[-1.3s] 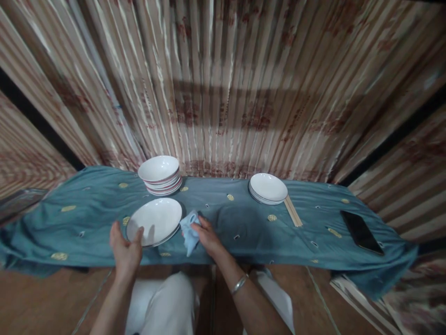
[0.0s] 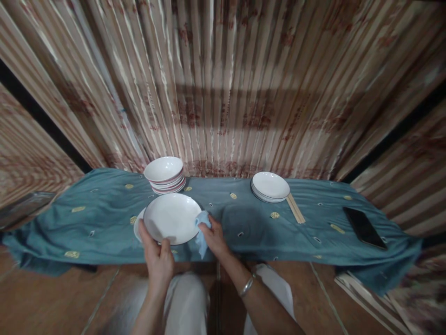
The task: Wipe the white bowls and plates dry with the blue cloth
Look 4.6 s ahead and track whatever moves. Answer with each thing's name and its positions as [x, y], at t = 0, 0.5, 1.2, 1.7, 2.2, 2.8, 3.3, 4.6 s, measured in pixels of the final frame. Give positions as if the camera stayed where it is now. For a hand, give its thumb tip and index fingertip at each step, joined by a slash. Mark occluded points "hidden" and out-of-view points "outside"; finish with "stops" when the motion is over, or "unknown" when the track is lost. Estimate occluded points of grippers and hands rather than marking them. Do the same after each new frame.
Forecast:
blue cloth: [202, 231] [250, 221] [236, 216] [232, 212] [221, 211] [237, 240] [247, 212] [234, 240]
plain white plate: [173, 219] [225, 210] [235, 219] [236, 220] [237, 221] stops
left hand: [168, 234]/[141, 219] [217, 217]/[200, 202] [224, 222]/[218, 207] [223, 215]/[218, 206] [223, 217]/[219, 209] [225, 217]/[218, 207] [229, 217]/[222, 207] [224, 213]/[223, 207]
right hand: [200, 223]/[199, 224] [250, 216]/[248, 216] [247, 218]/[247, 206] [238, 221]/[233, 209] [225, 216]/[219, 205] [241, 241]/[236, 242] [249, 217]/[245, 212] [235, 238]/[234, 243]

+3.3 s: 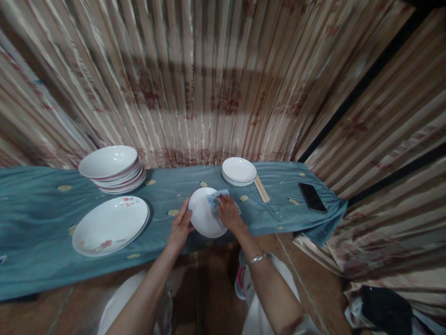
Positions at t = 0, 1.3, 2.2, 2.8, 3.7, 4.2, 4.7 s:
blue cloth: [217, 200] [203, 232] [202, 203] [210, 227] [209, 192] [184, 205] [192, 232]
left hand: [194, 209]/[189, 199] [188, 206]/[190, 199] [193, 210]/[188, 200] [193, 209]/[188, 200] [194, 211]/[190, 200] [190, 212]/[190, 209] [176, 207]/[185, 199]
right hand: [219, 205]/[214, 201] [203, 230]/[203, 234] [205, 210]/[198, 203] [213, 234]/[209, 234] [212, 198]/[209, 189] [190, 206]/[184, 205] [191, 229]/[191, 234]

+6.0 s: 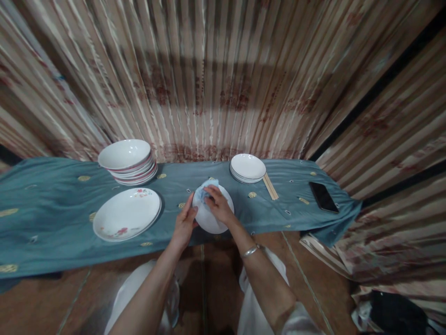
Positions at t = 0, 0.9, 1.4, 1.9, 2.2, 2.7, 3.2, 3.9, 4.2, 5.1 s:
blue cloth: [207, 191] [217, 219] [212, 220] [200, 197] [213, 191] [225, 199] [222, 211] [200, 221] [199, 211] [203, 211]
plain white plate: [213, 208] [212, 207] [212, 206] [217, 207] [215, 210] [212, 209] [202, 201] [207, 201] [214, 202] [211, 204]
left hand: [199, 206]/[192, 194] [198, 204]/[191, 194] [198, 202]/[192, 193] [200, 203]/[195, 194] [201, 206]/[196, 195] [195, 204]/[190, 195] [189, 200]/[180, 192] [193, 199]/[186, 191] [194, 201]/[193, 193] [196, 202]/[191, 192]
right hand: [205, 199]/[202, 191] [221, 226]/[217, 228] [215, 224]/[211, 224] [203, 206]/[197, 193] [212, 192]/[207, 182] [225, 195]/[228, 192] [221, 209]/[224, 210] [200, 221]/[200, 222] [201, 213]/[193, 209] [197, 222]/[198, 209]

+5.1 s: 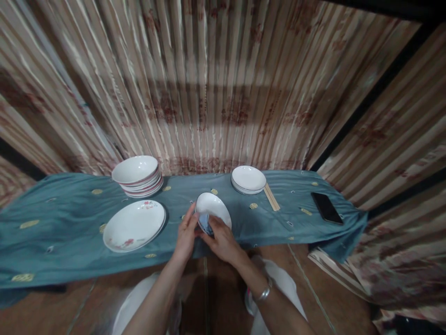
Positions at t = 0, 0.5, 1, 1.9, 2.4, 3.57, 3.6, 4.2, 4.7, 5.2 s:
blue cloth: [205, 222] [245, 203] [241, 195] [212, 195] [205, 200] [213, 221] [212, 222] [212, 212] [203, 225] [215, 203]
plain white plate: [213, 215] [227, 210] [214, 216] [208, 215] [205, 217] [200, 219] [200, 219] [202, 219] [204, 218] [206, 218]
left hand: [198, 213]/[194, 203] [201, 206]/[196, 200] [192, 208]/[196, 208] [198, 210]/[201, 212] [197, 212]/[199, 213] [186, 208]/[189, 212] [186, 208]/[189, 212] [189, 209]/[191, 212] [189, 209]/[192, 212] [194, 212]/[197, 211]
right hand: [200, 233]/[200, 220] [238, 207]/[234, 206] [236, 198]/[234, 199] [208, 204]/[205, 191] [197, 217]/[196, 199] [209, 234]/[213, 216] [208, 236]/[211, 217] [203, 223]/[209, 205] [194, 247]/[192, 224] [213, 211]/[213, 197]

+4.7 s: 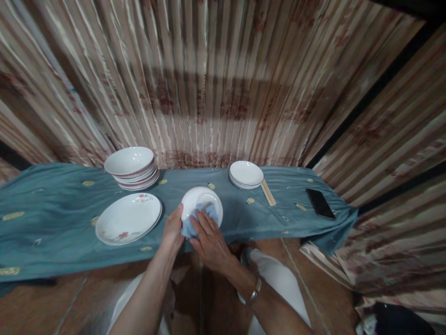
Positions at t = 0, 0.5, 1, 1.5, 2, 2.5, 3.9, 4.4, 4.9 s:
blue cloth: [201, 219] [213, 197] [216, 212] [202, 228] [200, 205] [219, 189] [191, 222] [200, 204] [201, 216]
plain white plate: [201, 211] [204, 212] [200, 214] [195, 207] [205, 206] [203, 208] [185, 208] [196, 209] [195, 210]
left hand: [187, 202]/[190, 205] [192, 205]/[195, 205] [185, 203]/[187, 207] [180, 200]/[183, 202] [194, 208]/[196, 206] [192, 209]/[197, 212] [172, 207]/[177, 200] [188, 209]/[188, 208] [187, 208]/[189, 207]
right hand: [191, 240]/[190, 218] [210, 205]/[211, 191] [216, 217]/[219, 207] [195, 245]/[200, 222] [193, 220]/[191, 200] [222, 190]/[219, 185] [185, 236]/[187, 215] [193, 215]/[197, 195] [201, 225]/[200, 207]

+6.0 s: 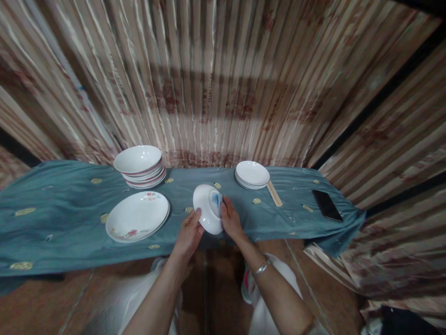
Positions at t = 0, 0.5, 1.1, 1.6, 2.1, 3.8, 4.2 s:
blue cloth: [217, 201] [212, 213] [211, 210] [217, 194] [220, 191] [207, 189] [224, 191]
left hand: [204, 208]/[206, 206] [198, 204]/[198, 202] [208, 211]/[211, 208] [211, 213]/[215, 209] [214, 214]/[218, 210] [215, 219]/[221, 218] [214, 218]/[219, 217]
right hand: [222, 204]/[222, 196] [218, 218]/[216, 207] [214, 219]/[209, 200] [218, 202]/[217, 186] [225, 192]/[221, 183] [213, 191]/[210, 180] [225, 185]/[217, 186]

